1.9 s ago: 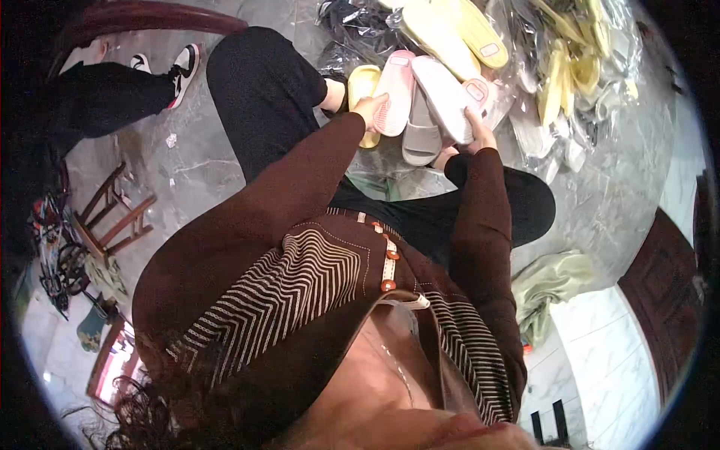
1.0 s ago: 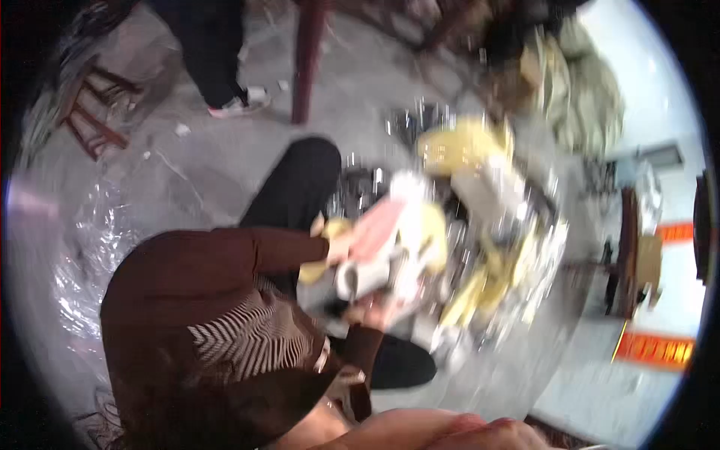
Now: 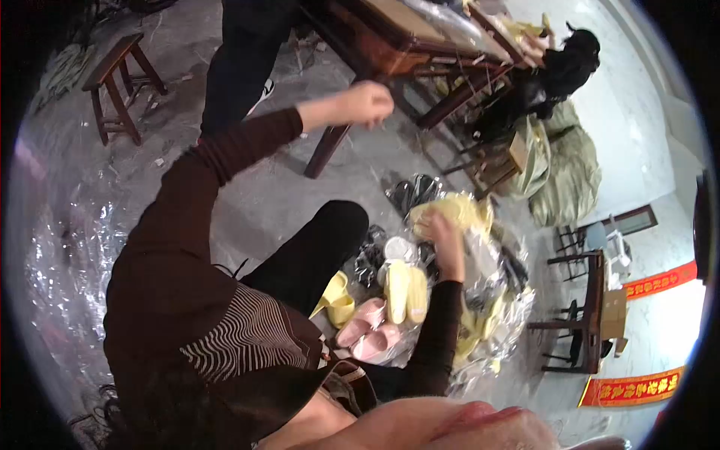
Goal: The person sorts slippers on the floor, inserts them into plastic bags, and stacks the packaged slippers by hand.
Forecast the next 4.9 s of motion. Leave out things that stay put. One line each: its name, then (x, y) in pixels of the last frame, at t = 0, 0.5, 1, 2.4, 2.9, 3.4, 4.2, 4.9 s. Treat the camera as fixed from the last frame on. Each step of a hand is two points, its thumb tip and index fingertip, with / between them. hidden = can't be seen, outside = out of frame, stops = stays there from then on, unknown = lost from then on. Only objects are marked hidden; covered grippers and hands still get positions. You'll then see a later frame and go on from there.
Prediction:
pair of yellow slippers: (335, 299) (335, 299) (339, 296) (546, 221) (523, 68) hidden hidden hidden
pair of pink slippers: (369, 331) (369, 331) (363, 334) (373, 332) (372, 325) (396, 323) (375, 303) (351, 317)
clear plastic bags: hidden (377, 331) (376, 332) (385, 339) (379, 332) (405, 327) (385, 305) (363, 315)
left hand: (391, 110)/(388, 115) (390, 257)/(386, 256) (340, 289)/(342, 283) (536, 134)/(535, 142) (501, 9)/outside (475, 117)/(479, 105) (400, 276)/(401, 286) (379, 297)/(377, 304)
right hand: (435, 216)/(431, 209) (355, 332)/(356, 333) (374, 336)/(379, 337) (397, 330)/(397, 329) (389, 333)/(389, 332) (419, 328)/(419, 326) (404, 311)/(402, 308) (376, 313)/(380, 313)

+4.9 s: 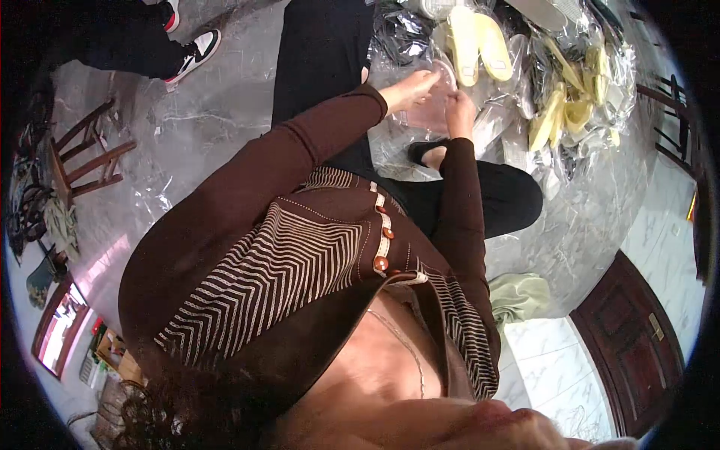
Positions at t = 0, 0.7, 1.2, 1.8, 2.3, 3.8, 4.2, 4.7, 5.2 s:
pair of pink slippers: (431, 101) (431, 128) stops
pair of yellow slippers: (479, 45) (478, 40) (488, 35) (421, 92) (386, 124) stops
pair of light grey slippers: (447, 5) (447, 5) (447, 5) (447, 5) (447, 5) (455, 94) (444, 90) (450, 80) (440, 55)
pair of black slippers: (402, 34) (402, 34) (402, 34) (402, 34) (402, 34) (402, 34) (402, 34) (402, 34) (384, 14)
clear plastic bags: (430, 106) (455, 77) (489, 95) (491, 84) (513, 93) (490, 93) (478, 89) (485, 104) (492, 101)
left hand: (437, 76)/(441, 85) (445, 9)/(442, 15) (477, 26)/(482, 30) (443, 39)/(449, 41) (403, 0)/outside (451, 48)/(463, 60) (457, 59)/(462, 63) (372, 20)/(366, 24) (349, 3)/(343, 7)
right hand: (447, 95)/(453, 93) (490, 122)/(488, 116) (507, 114)/(499, 106) (517, 117)/(509, 108) (542, 122)/(554, 106) (480, 105)/(484, 101) (474, 102)/(474, 100) (509, 127)/(507, 121) (518, 125)/(520, 125)

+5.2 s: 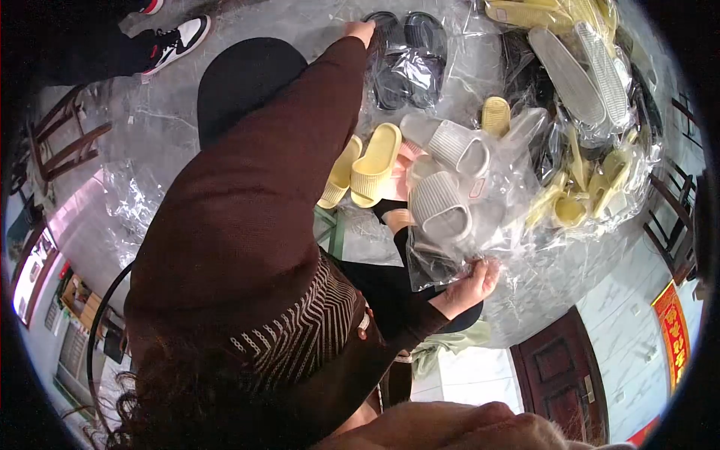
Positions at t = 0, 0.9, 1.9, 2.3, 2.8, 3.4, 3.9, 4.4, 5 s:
pair of black slippers: (406, 60) (441, 57) (444, 202) (439, 200) (450, 183) (458, 177) (437, 175) stops
clear plastic bags: (472, 225) (473, 234) (458, 270) (450, 267) (464, 222) (489, 279) (454, 365) (381, 384) hidden
left hand: (374, 27)/(367, 27) (431, 55)/(428, 54) (450, 174)/(452, 186) (459, 173)/(464, 178) (440, 113)/(437, 105) (432, 139)/(436, 131) (433, 152)/(434, 144) (413, 138)/(414, 131) (429, 142)/(423, 136)
right hand: (484, 259)/(485, 260) (487, 260)/(492, 257) (490, 273)/(492, 263) (481, 271)/(479, 263) (483, 241)/(482, 241) (510, 298)/(508, 294) (488, 383)/(486, 378) (365, 381)/(367, 378) (334, 297)/(329, 301)

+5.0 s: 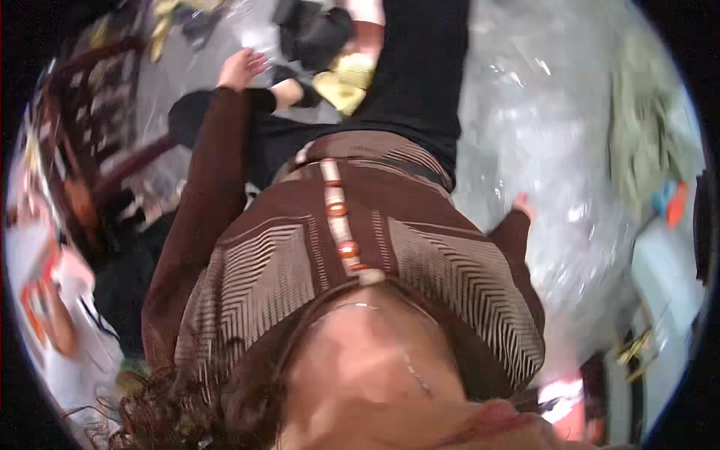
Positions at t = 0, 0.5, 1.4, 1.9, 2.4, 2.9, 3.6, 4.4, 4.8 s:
pair of pink slippers: (366, 25) (366, 25) (366, 25) (363, 25) (360, 25) (356, 26) (369, 20) (378, 19) (383, 19)
pair of light grey slippers: (251, 11) (251, 11) (251, 11) (251, 11) (251, 11) (236, 30) (219, 94) (265, 126) (268, 69)
pair of black slippers: (312, 32) (290, 34) (286, 28) (249, 36) (206, 51) (165, 71) (174, 98) (161, 196) hidden
left hand: (249, 49)/(256, 50) (281, 48)/(285, 51) (263, 22)/(271, 21) unknown
right hand: (516, 191)/(521, 200) (608, 126)/(606, 124) outside unknown

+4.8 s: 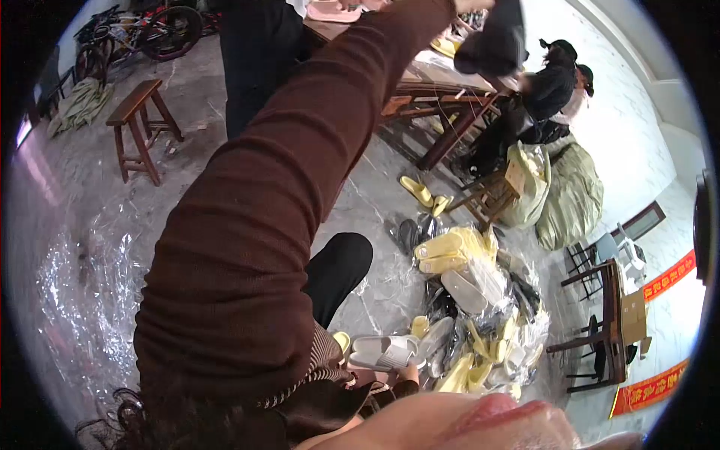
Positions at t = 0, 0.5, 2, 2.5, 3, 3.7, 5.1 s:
pair of pink slippers: (369, 377) (383, 371) hidden hidden hidden hidden hidden
pair of yellow slippers: (341, 343) (341, 343) (341, 343) hidden hidden (405, 338) hidden
pair of light grey slippers: (384, 352) (401, 341) hidden hidden hidden hidden hidden
pair of black slippers: (495, 39) (403, 32) hidden hidden hidden hidden hidden
left hand: (500, 10)/(495, 14) (398, 189)/(396, 189) (395, 277)/(399, 273) unknown
right hand: (394, 368)/(399, 365) (417, 365)/(422, 360) (399, 337)/(403, 332) unknown

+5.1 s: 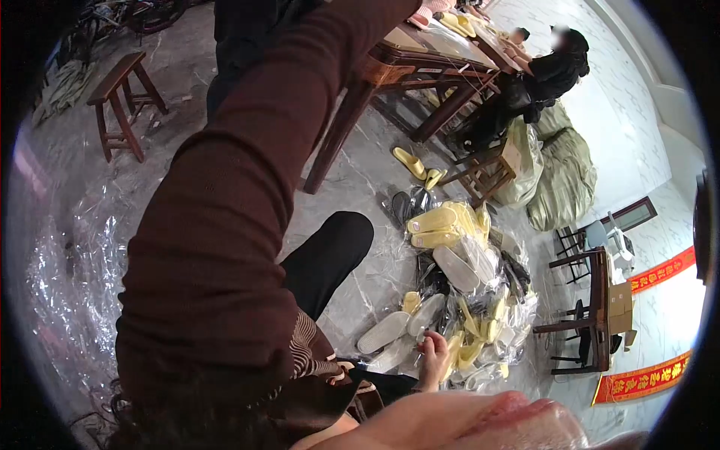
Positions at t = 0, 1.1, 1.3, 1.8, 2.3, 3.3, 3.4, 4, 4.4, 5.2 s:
bagged pair of black slippers: (409, 206) (409, 206) (409, 206) (409, 206) (400, 229) (368, 298) (373, 303) (370, 290) (366, 297) (360, 307)
bagged pair of yellow slippers: (452, 354) (452, 354) (452, 354) (452, 354) (442, 350) (413, 317) (422, 318) (414, 323) (372, 311) (404, 331)

